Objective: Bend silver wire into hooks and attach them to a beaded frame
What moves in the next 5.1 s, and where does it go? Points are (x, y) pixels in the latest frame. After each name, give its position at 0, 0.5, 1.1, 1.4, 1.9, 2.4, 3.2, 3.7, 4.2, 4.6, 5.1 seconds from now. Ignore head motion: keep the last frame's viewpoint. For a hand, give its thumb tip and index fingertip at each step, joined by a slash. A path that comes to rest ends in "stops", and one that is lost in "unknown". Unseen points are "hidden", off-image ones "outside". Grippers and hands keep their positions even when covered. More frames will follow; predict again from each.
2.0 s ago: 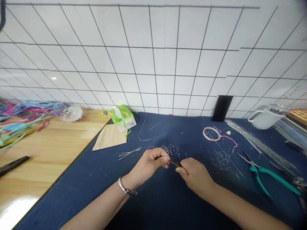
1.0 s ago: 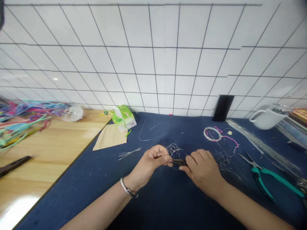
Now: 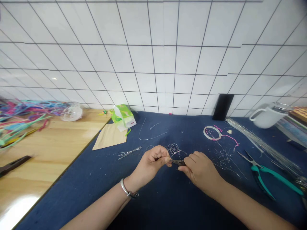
small dark pliers with yellow-black handles: (181, 163) (182, 161) (183, 160) (182, 161) (180, 152) (171, 140) (173, 141) (172, 142) (172, 142) (172, 143) (173, 141)
looped silver wire frame with pink beads: (174, 152) (175, 152) (174, 152) (174, 152) (169, 146) (161, 134) (163, 136) (163, 136) (163, 136) (162, 135) (164, 133)
left hand: (170, 157)/(169, 159) (173, 162)/(171, 156) (172, 160)/(170, 154) (173, 162)/(171, 156) (171, 148)/(169, 149) (159, 134)/(159, 136) stops
right hand: (181, 168)/(188, 169) (182, 165)/(189, 168) (182, 164)/(190, 163) (182, 165)/(190, 164) (180, 157)/(188, 156) (172, 145)/(178, 141) (173, 147)/(179, 144) (172, 146)/(180, 145) (172, 146)/(179, 146) (172, 146)/(179, 148) (173, 144)/(180, 144)

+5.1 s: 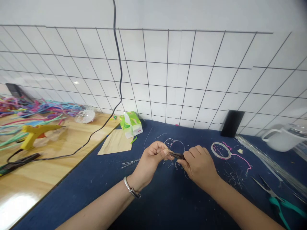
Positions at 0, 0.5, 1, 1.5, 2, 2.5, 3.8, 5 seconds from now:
right hand: (180, 160)/(187, 161) (181, 160)/(188, 160) (182, 159)/(189, 160) (181, 160)/(188, 161) (180, 161)/(187, 165) (180, 160)/(186, 163) (180, 160)/(185, 168) (180, 160)/(186, 163)

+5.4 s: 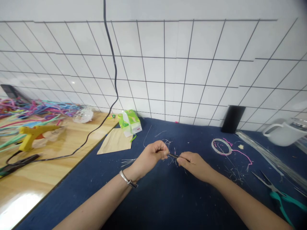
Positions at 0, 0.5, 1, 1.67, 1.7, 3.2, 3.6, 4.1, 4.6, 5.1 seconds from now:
small dark pliers with yellow-black handles: (177, 157) (179, 155) (180, 153) (181, 152) (181, 152) (181, 156) (181, 158) (180, 159) (178, 160) (185, 155)
looped silver wire frame with pink beads: (167, 147) (165, 149) (167, 148) (166, 146) (166, 146) (177, 173) (178, 176) (177, 176) (177, 176) (178, 170)
left hand: (167, 152)/(168, 153) (167, 150)/(166, 151) (169, 150)/(168, 152) (170, 152)/(171, 147) (170, 152)/(171, 146) (174, 159)/(180, 160) (171, 159)/(175, 163) (173, 160)/(173, 165) (169, 160)/(170, 166) (176, 157)/(175, 161)
right hand: (178, 159)/(182, 167) (179, 159)/(185, 158) (181, 158)/(187, 156) (181, 155)/(187, 157) (181, 155)/(187, 157) (178, 161)/(180, 162) (179, 162)/(180, 164) (178, 162)/(183, 166) (178, 162)/(181, 166) (182, 157)/(182, 159)

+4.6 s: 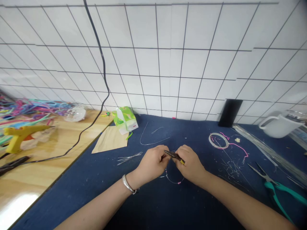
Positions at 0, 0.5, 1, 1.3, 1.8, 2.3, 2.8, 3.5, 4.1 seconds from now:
small dark pliers with yellow-black handles: (175, 156) (182, 150) (178, 153) (176, 156) (177, 155) (180, 151) (183, 148) (180, 150) (179, 151)
looped silver wire frame with pink beads: (174, 172) (175, 166) (173, 169) (173, 171) (173, 172) (172, 163) (167, 162) (163, 162) (165, 165)
left hand: (166, 156)/(167, 162) (173, 153)/(171, 156) (171, 157)/(174, 158) (172, 159)/(177, 161) (172, 159)/(176, 160) (169, 155)/(171, 159) (166, 148)/(166, 154) (167, 148)/(167, 150) (166, 148)/(165, 153)
right hand: (175, 158)/(178, 161) (179, 153)/(180, 155) (178, 155)/(179, 157) (178, 158)/(176, 159) (178, 157)/(178, 159) (177, 154)/(177, 153) (178, 153)/(182, 152) (178, 157)/(183, 147) (178, 158)/(183, 148)

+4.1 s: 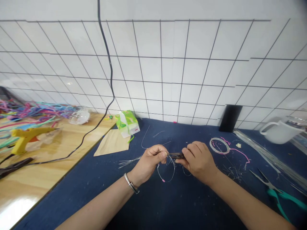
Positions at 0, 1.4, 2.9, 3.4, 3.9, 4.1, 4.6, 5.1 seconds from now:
looped silver wire frame with pink beads: (166, 169) (164, 171) (166, 158) (166, 157) (165, 155) (165, 155) (166, 153) (166, 152)

